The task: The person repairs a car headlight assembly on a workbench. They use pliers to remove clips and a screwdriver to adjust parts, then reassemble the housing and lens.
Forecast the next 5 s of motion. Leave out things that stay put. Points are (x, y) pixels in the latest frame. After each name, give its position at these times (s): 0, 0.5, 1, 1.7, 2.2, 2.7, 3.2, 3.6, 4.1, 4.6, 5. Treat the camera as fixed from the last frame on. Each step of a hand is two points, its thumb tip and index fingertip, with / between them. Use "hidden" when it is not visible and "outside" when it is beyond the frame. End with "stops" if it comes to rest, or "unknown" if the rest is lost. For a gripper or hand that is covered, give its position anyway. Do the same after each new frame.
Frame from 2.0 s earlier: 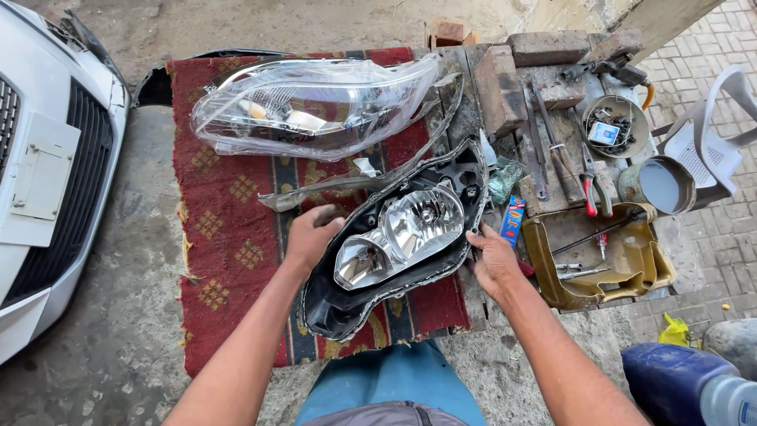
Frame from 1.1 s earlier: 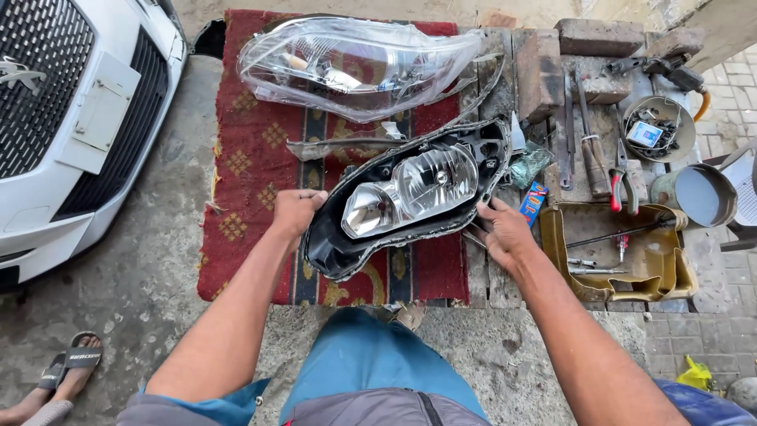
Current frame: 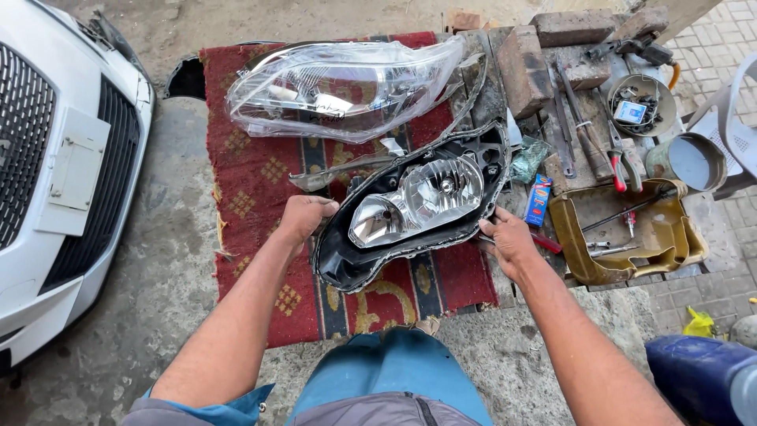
black headlight housing with chrome reflectors: (414, 207) (415, 209) (401, 217) (422, 216) (430, 210) (430, 214) stops
left hand: (338, 206)/(337, 203) (364, 194)/(353, 187) (359, 194)/(343, 186) (428, 166)/(407, 164) (442, 156)/(417, 163) (441, 162)/(432, 162) (437, 169)/(432, 164) (442, 170)/(436, 165) stops
right hand: (478, 224)/(488, 205) (479, 232)/(491, 212) (462, 245)/(476, 228) (493, 224)/(496, 223) (500, 209)/(492, 215) (497, 216)/(492, 221) (509, 195)/(503, 200) (509, 148)/(504, 139) (508, 155)/(500, 141) (505, 165)/(498, 146) (505, 168)/(499, 147)

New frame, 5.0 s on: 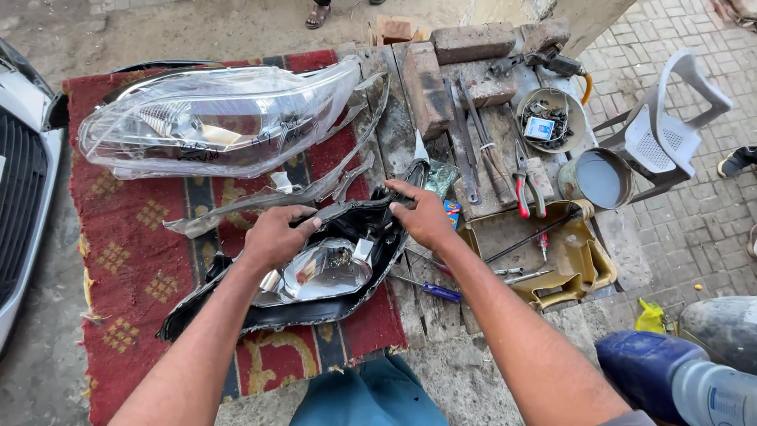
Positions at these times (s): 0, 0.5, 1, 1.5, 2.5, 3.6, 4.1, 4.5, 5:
right hand: (393, 204)/(387, 181) (392, 209)/(388, 180) (394, 211)/(389, 180) (394, 214)/(388, 181) (384, 206)/(386, 178) (407, 216)/(409, 187) (387, 218)/(385, 181) (394, 221)/(388, 185) (393, 219)/(388, 184)

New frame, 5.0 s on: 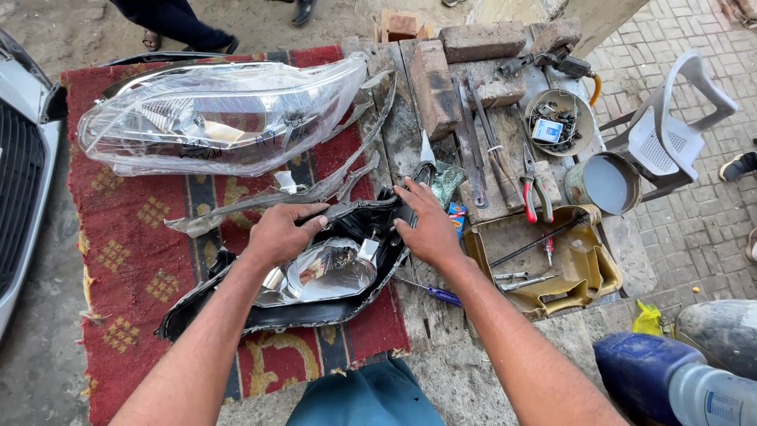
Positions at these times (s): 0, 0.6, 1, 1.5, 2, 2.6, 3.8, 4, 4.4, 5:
left hand: (326, 217)/(326, 202) (324, 219)/(325, 204) (324, 220)/(325, 205) (325, 219)/(325, 204) (325, 219)/(326, 204) (326, 220)/(326, 204) (307, 218)/(302, 211) (296, 221)/(292, 216) (295, 215)/(294, 212) (293, 217)/(290, 210)
right hand: (399, 221)/(395, 185) (392, 188)/(388, 180) (395, 184)/(387, 175) (396, 189)/(393, 173) (396, 192)/(389, 174) (397, 177)/(389, 176) (388, 241)/(401, 194) (389, 228)/(401, 191) stops

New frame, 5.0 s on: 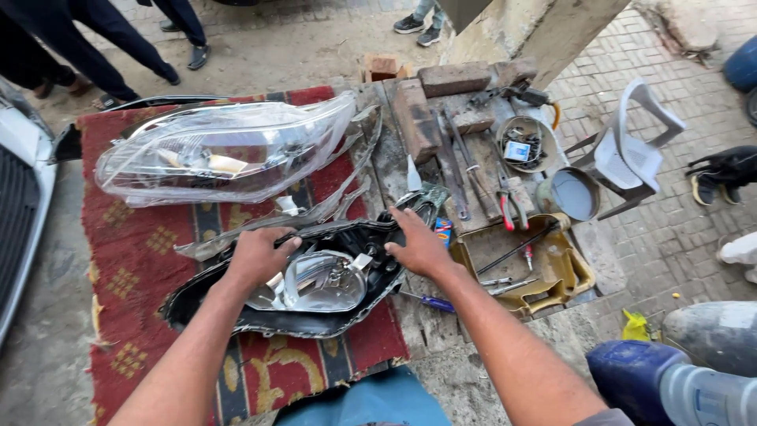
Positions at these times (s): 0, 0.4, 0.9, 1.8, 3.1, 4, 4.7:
right hand: (386, 247)/(390, 208) (388, 245)/(392, 206) (388, 244)/(391, 207) (391, 213)/(388, 203) (402, 208)/(395, 200) (388, 212)/(387, 205) (399, 207)/(387, 205)

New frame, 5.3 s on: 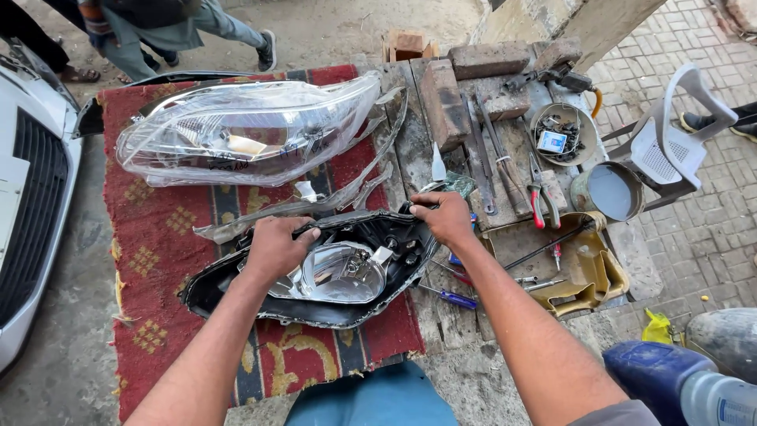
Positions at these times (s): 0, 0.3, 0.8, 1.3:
black headlight housing with chrome reflectors: (319, 267) (321, 266) (319, 248) (316, 250)
left hand: (317, 231)/(313, 221) (314, 231)/(310, 219) (296, 219)/(286, 202) (304, 225)/(286, 200)
right hand: (412, 208)/(411, 198) (428, 196)/(429, 188) (417, 231)/(437, 234) (395, 268)/(436, 236)

